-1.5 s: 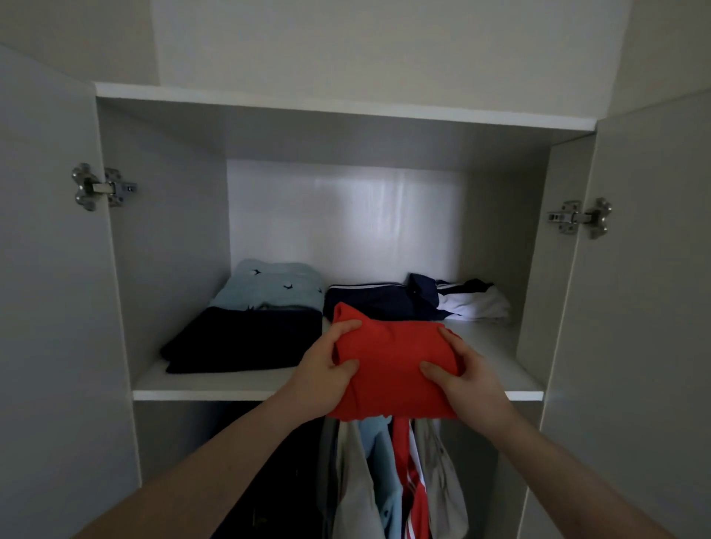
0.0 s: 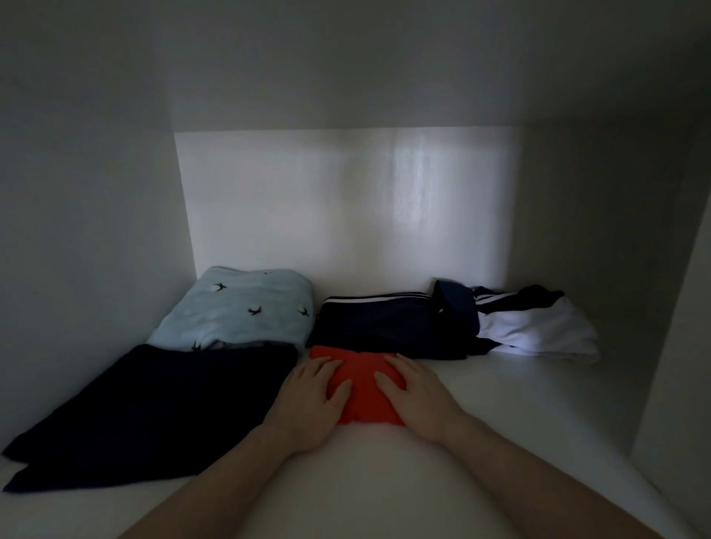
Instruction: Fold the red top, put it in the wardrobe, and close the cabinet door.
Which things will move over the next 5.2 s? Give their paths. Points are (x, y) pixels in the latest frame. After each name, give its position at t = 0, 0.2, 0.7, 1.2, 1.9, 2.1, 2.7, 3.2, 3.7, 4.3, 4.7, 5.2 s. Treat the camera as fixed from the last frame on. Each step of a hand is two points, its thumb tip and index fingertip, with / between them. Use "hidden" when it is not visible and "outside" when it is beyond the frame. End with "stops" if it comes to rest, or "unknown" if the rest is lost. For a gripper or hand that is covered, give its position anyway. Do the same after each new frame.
white wardrobe door: outside outside outside outside outside outside outside outside outside outside outside (83, 494)
left hand: (349, 381)/(340, 360) (346, 384)/(340, 362) (348, 383)/(341, 360) (350, 385)/(340, 359) (330, 431)/(291, 395) (324, 461)/(285, 408) outside unknown
right hand: (376, 371)/(383, 353) (379, 372)/(385, 351) (476, 344)/(497, 330) (462, 356)/(480, 335) (390, 422)/(407, 367) (376, 442)/(413, 379) outside unknown

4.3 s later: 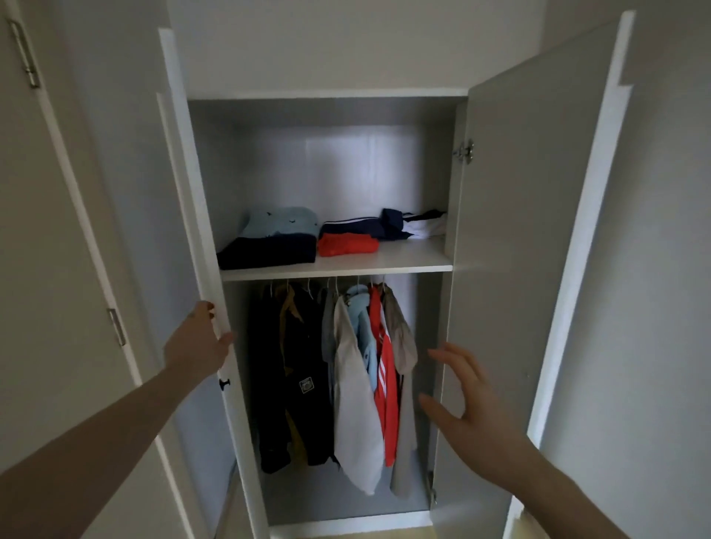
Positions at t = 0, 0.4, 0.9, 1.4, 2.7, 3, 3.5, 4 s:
white wardrobe door: (213, 300) (238, 275) (269, 248) (267, 247) (260, 241) stops
white wardrobe door: (505, 300) (505, 300) (519, 281) (507, 266) (409, 237) (404, 235) (401, 233) (393, 243)
left hand: (232, 333)/(210, 313) (306, 313)/(265, 256) (324, 291)/(307, 243) (317, 289)/(308, 242) (291, 270)/(282, 222) (291, 272)/(282, 224) (291, 272)/(281, 225) (282, 272)/(291, 232)
right hand: (420, 396)/(425, 350) (487, 343)/(499, 304) (530, 297)/(575, 260) (515, 289)/(525, 271) (345, 288)/(367, 252) (344, 289)/(363, 254) (345, 290)/(362, 254) (351, 295)/(362, 260)

